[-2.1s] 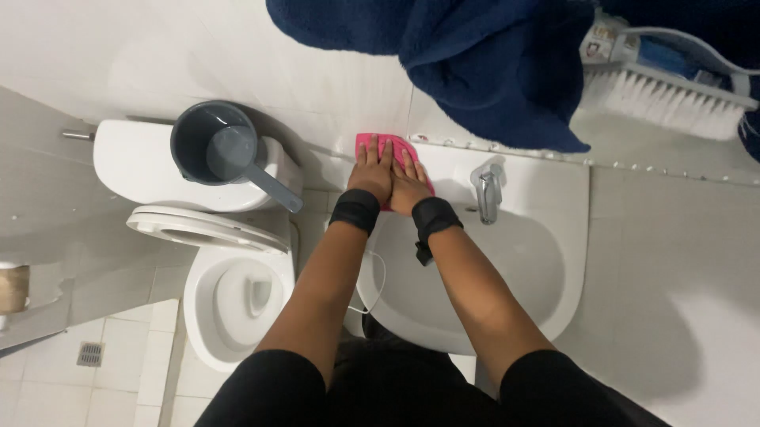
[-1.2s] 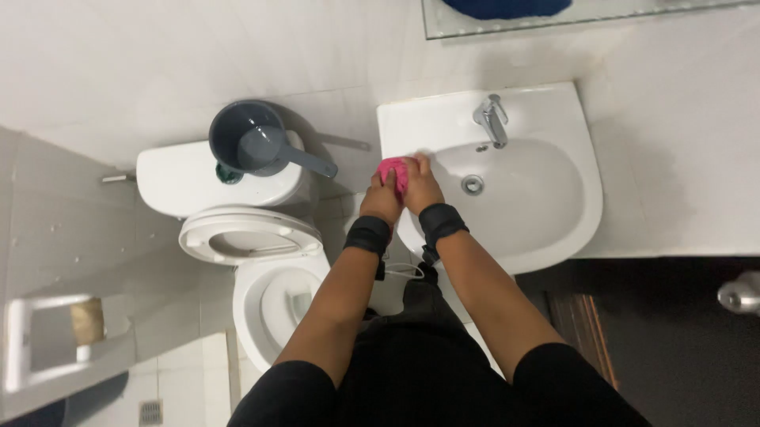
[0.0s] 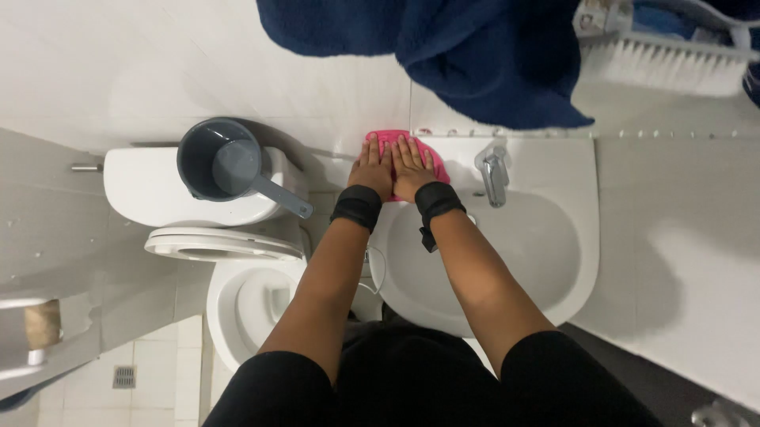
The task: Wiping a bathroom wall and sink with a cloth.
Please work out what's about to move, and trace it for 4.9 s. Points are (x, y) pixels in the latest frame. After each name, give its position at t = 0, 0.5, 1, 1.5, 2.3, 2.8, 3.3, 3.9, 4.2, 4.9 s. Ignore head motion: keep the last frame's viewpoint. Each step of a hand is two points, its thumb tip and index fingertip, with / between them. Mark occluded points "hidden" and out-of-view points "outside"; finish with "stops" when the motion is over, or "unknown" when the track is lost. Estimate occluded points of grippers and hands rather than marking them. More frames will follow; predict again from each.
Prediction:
pink cloth: (403, 159) (397, 157) (395, 190) (391, 187) (393, 155) (401, 154) (395, 153) (376, 188) (376, 214) (411, 257)
left hand: (388, 168)/(386, 142) (383, 177)/(380, 142) (383, 211)/(384, 180) (383, 200)/(387, 176) (392, 171)/(396, 143) (410, 174)/(418, 144) (391, 171)/(394, 144) (369, 213)/(365, 179) (367, 241)/(366, 206) (406, 282)/(420, 258)
right hand: (385, 183)/(395, 143) (384, 182)/(390, 141) (378, 217)/(393, 177) (373, 214)/(395, 175) (387, 184)/(405, 142) (404, 175)/(426, 141) (388, 179)/(401, 138) (370, 212)/(373, 174) (370, 235)/(374, 198) (408, 287)/(427, 256)

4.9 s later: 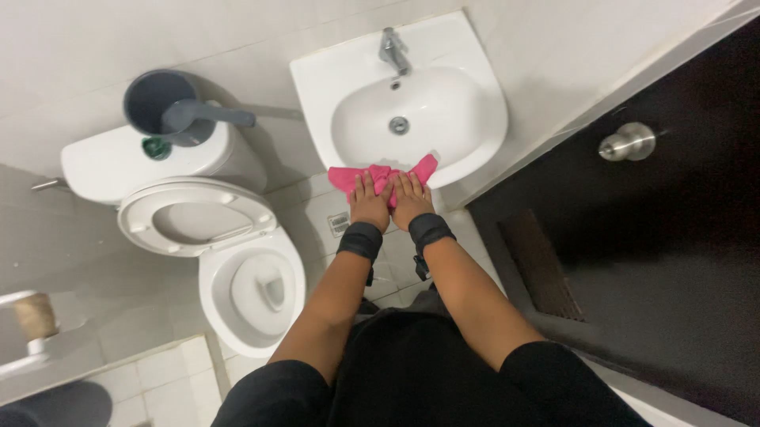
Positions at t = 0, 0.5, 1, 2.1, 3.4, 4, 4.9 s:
pink cloth: (382, 180) (419, 176) (434, 168) (415, 73) (404, 77) (407, 63) (393, 78)
left hand: (386, 204)/(391, 179) (436, 191)/(438, 166) (449, 171)/(444, 148) (425, 87)/(417, 47) (413, 121)/(410, 103) (425, 75)/(416, 46) (398, 109)/(399, 76)
right hand: (391, 210)/(396, 175) (442, 189)/(443, 159) (450, 164)/(452, 137) (425, 102)/(439, 61) (414, 107)/(419, 73) (419, 93)/(419, 80) (436, 43)/(443, 35)

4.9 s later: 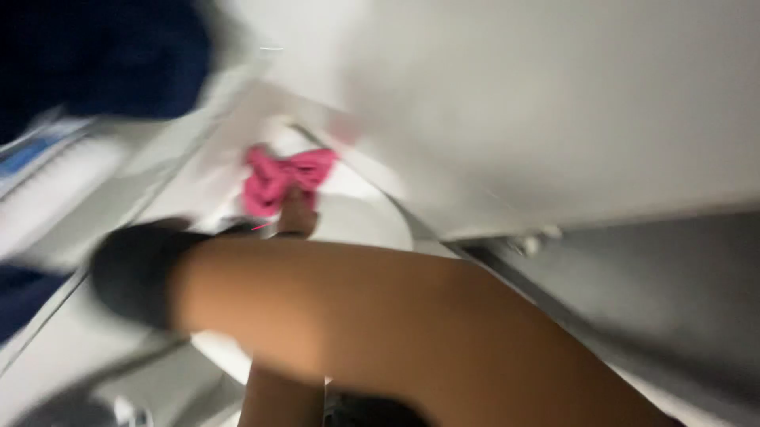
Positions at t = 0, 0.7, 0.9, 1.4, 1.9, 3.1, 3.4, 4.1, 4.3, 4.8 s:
pink cloth: (283, 177) (298, 154) (294, 142) (303, 149) (332, 147) (366, 234) (354, 256) (310, 290) (299, 296) (265, 281)
left hand: (308, 200)/(287, 172) (294, 174)/(283, 145) (295, 164)/(277, 136) (322, 174)/(300, 146) (358, 182)/(339, 149) (378, 247)/(356, 233) (381, 282)/(344, 255) (325, 316)/(302, 287) (315, 313)/(292, 291) (282, 293)/(252, 274)
right hand: (300, 171)/(302, 148) (327, 189)/(317, 175) (310, 149)/(302, 126) (315, 176)/(300, 142) (354, 179)/(345, 145) (387, 249)/(371, 226) (380, 275)/(361, 245) (342, 323)/(321, 292) (335, 332)/(313, 299) (304, 313)/(279, 301)

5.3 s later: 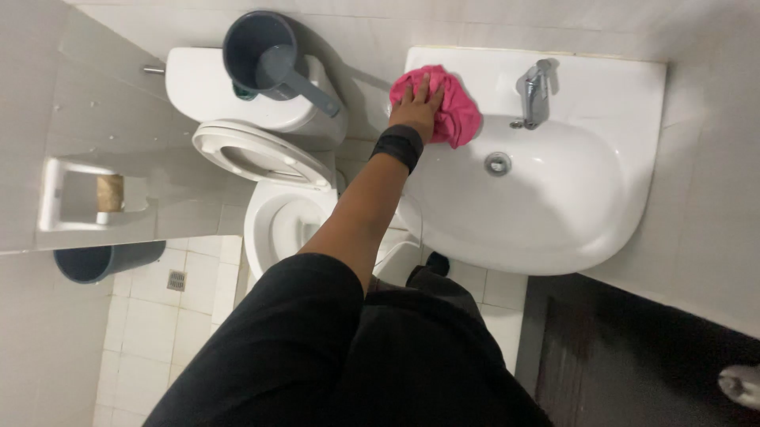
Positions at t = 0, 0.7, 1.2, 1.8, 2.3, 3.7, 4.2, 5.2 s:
pink cloth: (437, 106) (470, 96) (436, 109) (439, 100) (438, 101) (444, 103) (437, 96) (405, 176)
left hand: (435, 126)/(443, 84) (465, 116)/(475, 73) (427, 125)/(430, 93) (436, 140)/(436, 84) (436, 137)/(434, 92) (430, 144)/(434, 94) (430, 133)/(429, 81) (400, 194)/(399, 173)
right hand: (518, 197)/(523, 167) (466, 172)/(475, 134) (457, 169)/(465, 126) (433, 143)/(454, 90) (429, 144)/(441, 94) (425, 147)/(443, 98) (421, 138)/(436, 88) (409, 184)/(411, 163)

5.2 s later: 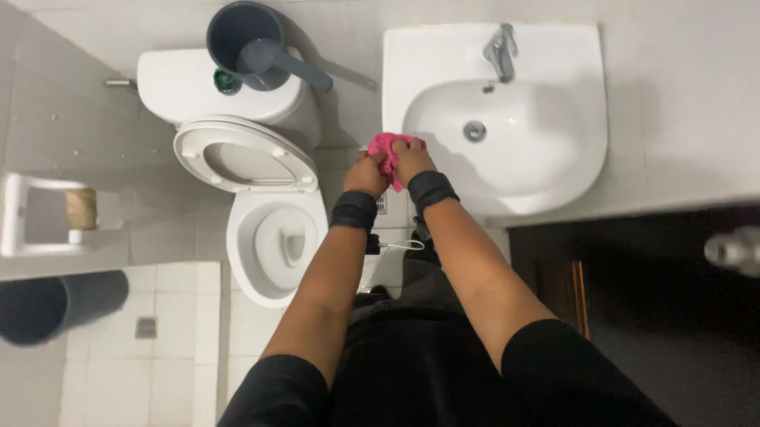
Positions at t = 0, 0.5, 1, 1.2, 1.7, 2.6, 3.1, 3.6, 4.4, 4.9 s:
pink cloth: (393, 157) (441, 177) (508, 186) (513, 185) (530, 173) (482, 196) (443, 195) (442, 193) (489, 175) (504, 176)
left hand: (392, 172)/(387, 154) (438, 193)/(446, 170) (488, 203)/(493, 180) (502, 204)/(505, 176) (531, 204)/(526, 166) (469, 219)/(476, 182) (424, 214)/(439, 180) (439, 198)/(435, 180) (504, 192)/(498, 177) (495, 206)/(494, 173)
right hand: (397, 166)/(395, 145) (450, 188)/(460, 171) (510, 203)/(521, 187) (522, 201)/(532, 184) (532, 185)/(532, 160) (471, 219)/(482, 183) (419, 221)/(447, 181) (438, 200)/(435, 175) (495, 214)/(517, 164) (492, 213)/(498, 174)

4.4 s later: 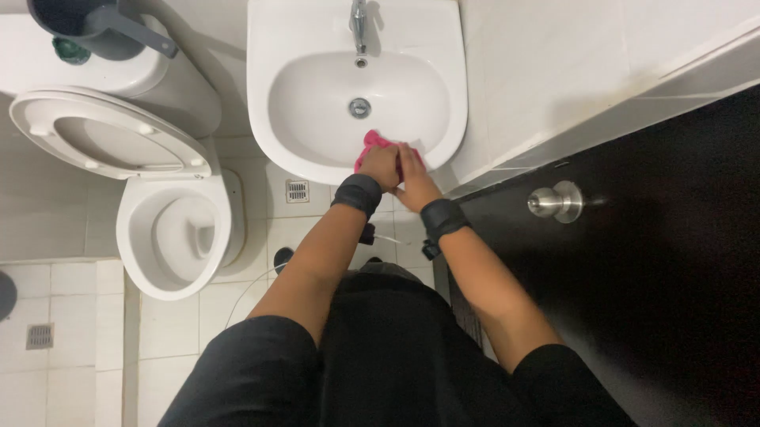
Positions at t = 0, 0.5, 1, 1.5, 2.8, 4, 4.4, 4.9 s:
pink cloth: (382, 152) (398, 153) (403, 154) (377, 165) (311, 87) (311, 59) (313, 78) (315, 85)
left hand: (400, 169)/(396, 155) (392, 183)/(389, 150) (391, 188)/(390, 163) (355, 195)/(364, 170) (291, 103)/(296, 87) (295, 84)/(297, 60) (295, 109)/(299, 85) (296, 128)/(296, 88)
right hand: (388, 190)/(403, 139) (390, 190)/(393, 151) (386, 196)/(395, 163) (355, 201)/(370, 173) (298, 114)/(305, 88) (296, 104)/(304, 61) (294, 121)/(304, 83) (292, 134)/(304, 91)

